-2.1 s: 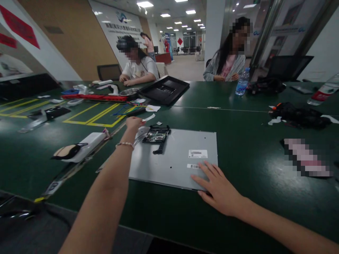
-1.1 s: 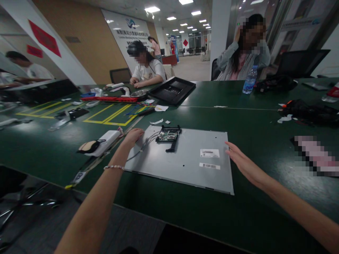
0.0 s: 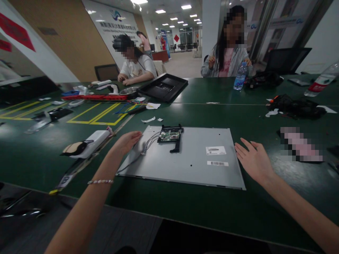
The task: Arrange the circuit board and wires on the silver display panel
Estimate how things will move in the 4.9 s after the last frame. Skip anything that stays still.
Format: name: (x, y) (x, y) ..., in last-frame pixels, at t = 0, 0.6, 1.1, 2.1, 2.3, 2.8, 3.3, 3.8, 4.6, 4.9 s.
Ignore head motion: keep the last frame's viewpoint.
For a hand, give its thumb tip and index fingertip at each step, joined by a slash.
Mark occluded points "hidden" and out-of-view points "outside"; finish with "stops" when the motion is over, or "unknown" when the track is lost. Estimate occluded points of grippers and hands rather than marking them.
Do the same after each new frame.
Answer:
silver display panel: (184, 155) (198, 157) (211, 160) (232, 166) stops
circuit board in black bracket with wires: (170, 135) (170, 135) (170, 135) (170, 135) (170, 135) (217, 144) (239, 156) (241, 157) (239, 153) (237, 153)
left hand: (139, 134)/(140, 132) (148, 134)/(150, 133) (159, 136)/(160, 134) (178, 142)/(178, 140) (178, 142)/(178, 140) (184, 149)/(186, 143) (186, 150)/(188, 142) (186, 151)/(187, 141) (185, 150)/(185, 140) (174, 137)/(174, 128)
right hand: (251, 144)/(241, 136) (265, 147)/(257, 141) (280, 152)/(271, 144) (286, 162)/(286, 150) (260, 160)/(258, 137) (218, 153)/(212, 127) (237, 164)/(231, 136) (238, 166)/(234, 140) (248, 153)/(241, 141) (247, 154)/(241, 141)

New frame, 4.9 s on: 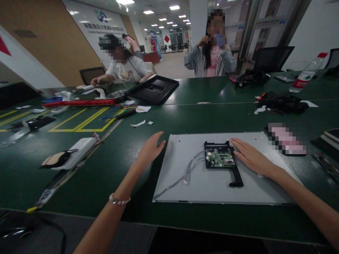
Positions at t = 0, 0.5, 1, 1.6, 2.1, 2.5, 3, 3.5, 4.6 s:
long white tape strip: (138, 124) (138, 124) (141, 133) (146, 135) (146, 135) (146, 135) (146, 135) (146, 135) (143, 137)
small white tape piece: (150, 123) (151, 126) (152, 130) hidden hidden hidden hidden hidden (221, 142)
left hand: (164, 141)/(164, 133) (157, 124)/(152, 121) (161, 133)/(155, 131) (158, 131)/(156, 132) (188, 129)/(190, 128) (212, 141)/(213, 143) (220, 142)/(219, 143) (221, 143)/(223, 144) (139, 136)/(132, 135)

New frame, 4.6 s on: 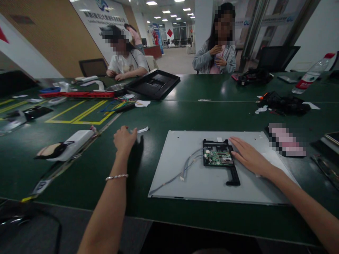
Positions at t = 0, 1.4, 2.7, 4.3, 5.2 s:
silver display panel: (222, 165) (222, 165) (222, 165) (220, 164) (206, 161)
long white tape strip: (141, 131) (192, 165) (188, 167) (118, 152) (118, 152)
left hand: (136, 130)/(129, 129) (183, 157)/(186, 155) (188, 165)/(190, 163) (172, 168)/(171, 161) (184, 179)/(182, 165)
right hand: (233, 154)/(229, 140) (232, 156)/(225, 140) (199, 189)/(191, 176) (291, 183)/(289, 166) (270, 179)/(269, 164)

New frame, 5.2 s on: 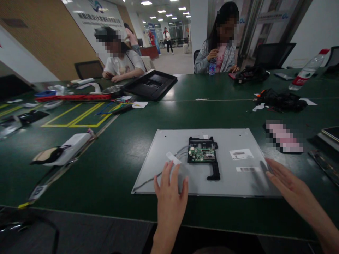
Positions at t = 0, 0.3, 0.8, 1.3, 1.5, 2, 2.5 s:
silver display panel: (205, 160) (192, 158) (170, 156) (156, 153) (150, 152) (145, 152) (147, 152)
circuit board in black bracket with wires: (202, 152) (202, 152) (202, 152) (202, 152) (202, 152) (202, 152) (144, 143)
left hand: (183, 180)/(181, 166) (191, 182)/(188, 167) (190, 185)/(185, 168) (189, 185)/(185, 169) (183, 182)/(181, 166) (155, 152)/(151, 140) (154, 142)/(152, 139)
right hand: (269, 177)/(267, 161) (251, 177)/(248, 161) (213, 193)/(207, 171) (197, 187)/(190, 171) (190, 186)/(182, 169) (182, 187)/(176, 169) unknown

